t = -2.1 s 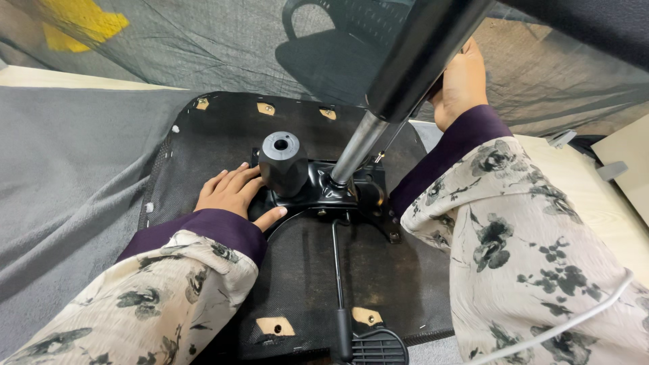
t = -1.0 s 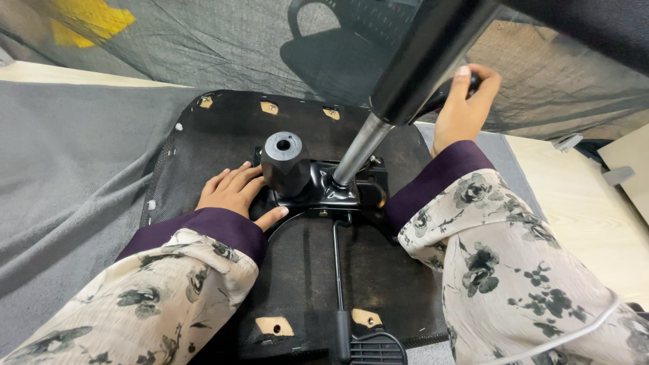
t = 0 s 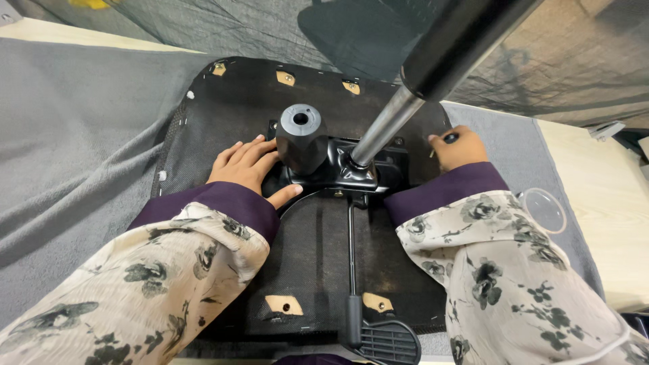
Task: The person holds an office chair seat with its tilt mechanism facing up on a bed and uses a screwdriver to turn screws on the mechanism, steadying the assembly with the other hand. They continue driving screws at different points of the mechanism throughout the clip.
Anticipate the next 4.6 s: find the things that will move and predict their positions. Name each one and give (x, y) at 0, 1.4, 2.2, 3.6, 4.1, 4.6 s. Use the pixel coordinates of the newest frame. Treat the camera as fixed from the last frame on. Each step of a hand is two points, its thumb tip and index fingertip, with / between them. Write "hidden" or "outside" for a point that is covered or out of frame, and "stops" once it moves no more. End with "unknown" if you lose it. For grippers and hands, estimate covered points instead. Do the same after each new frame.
black-handled screwdriver: (449, 139) (353, 98) (328, 84) (300, 79) (290, 78) (296, 75)
left hand: (297, 192)/(282, 150) (295, 211)/(287, 165) (297, 217)/(289, 170) (280, 220)/(275, 172) (275, 223)/(270, 173) (284, 228)/(273, 172)
right hand: (430, 135)/(442, 140) (397, 52)/(414, 34) (339, 45)/(363, 33) (304, 25)/(328, 27) (307, 23)/(298, 1) (307, 25)/outside

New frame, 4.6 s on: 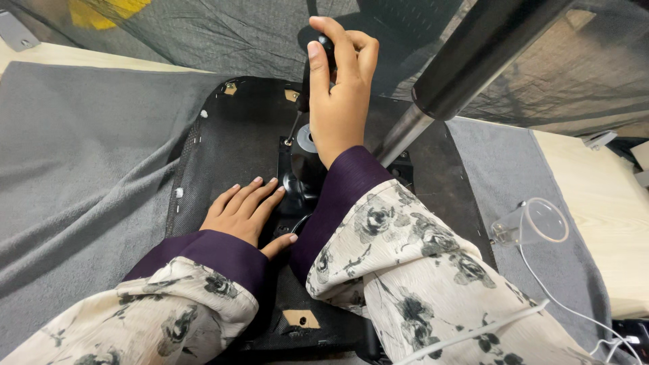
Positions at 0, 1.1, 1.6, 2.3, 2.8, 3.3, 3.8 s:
left hand: (292, 240)/(281, 186) (302, 233)/(283, 185) stops
right hand: (316, 47)/(314, 23) (317, 61)/(331, 27) (302, 61)/(318, 34) (316, 57)/(333, 31) (309, 59)/(331, 22) (307, 55)/(339, 36) (309, 60)/(339, 34)

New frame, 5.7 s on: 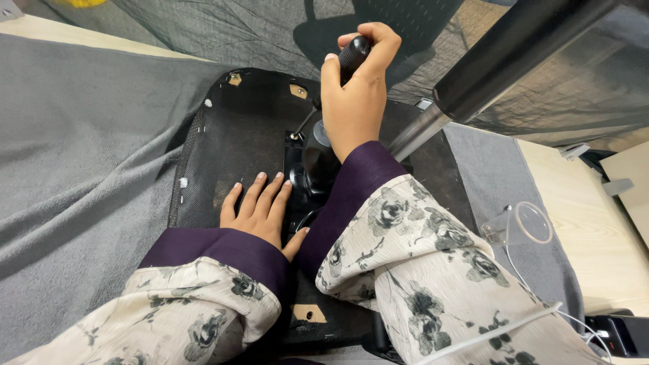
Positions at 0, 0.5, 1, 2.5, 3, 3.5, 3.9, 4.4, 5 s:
right hand: (335, 61)/(358, 38) (330, 59)/(359, 18) (336, 51)/(352, 28) (333, 43)/(357, 42) (330, 45)/(342, 15) (342, 44)/(336, 16) (321, 50)/(351, 37) (346, 51)/(361, 18) (345, 50)/(348, 18)

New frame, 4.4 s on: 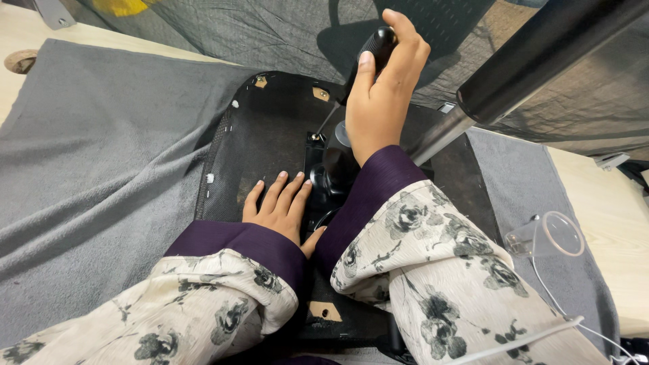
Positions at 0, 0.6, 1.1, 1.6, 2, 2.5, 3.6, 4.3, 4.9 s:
black-handled screwdriver: (349, 86) (346, 85) (345, 85) (343, 86) (345, 86) (343, 95) (341, 86) (348, 94) (337, 80)
right hand: (370, 55)/(386, 22) (369, 53)/(373, 23) (367, 49)/(372, 15) (360, 45)/(359, 22) (370, 49)/(357, 25) (352, 52)/(373, 40) (359, 51)/(362, 20) (363, 49)/(368, 45) (346, 24)/(348, 14)

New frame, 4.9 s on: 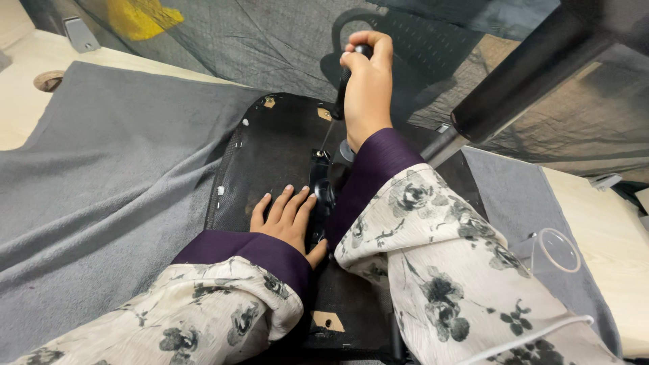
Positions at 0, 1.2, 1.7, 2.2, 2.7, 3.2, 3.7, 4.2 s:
black-handled screwdriver: (341, 101) (349, 102) (347, 104) (352, 107) (349, 104) (352, 109) (343, 110) (351, 104)
right hand: (349, 52)/(352, 43) (372, 51)/(363, 58) (372, 54)/(359, 65) (384, 61)/(368, 70) (378, 55)/(371, 72) (387, 65)/(363, 78) (369, 54)/(367, 81) (381, 46)/(357, 61)

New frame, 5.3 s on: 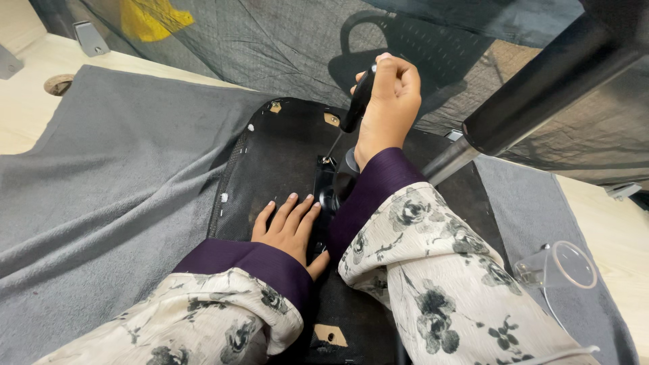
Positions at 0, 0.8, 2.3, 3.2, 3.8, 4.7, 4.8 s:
right hand: (386, 58)/(378, 63) (376, 58)/(366, 63) (409, 61)/(375, 60) (396, 58)/(382, 68) (416, 58)/(379, 77) (405, 58)/(375, 64) (412, 61)/(379, 67)

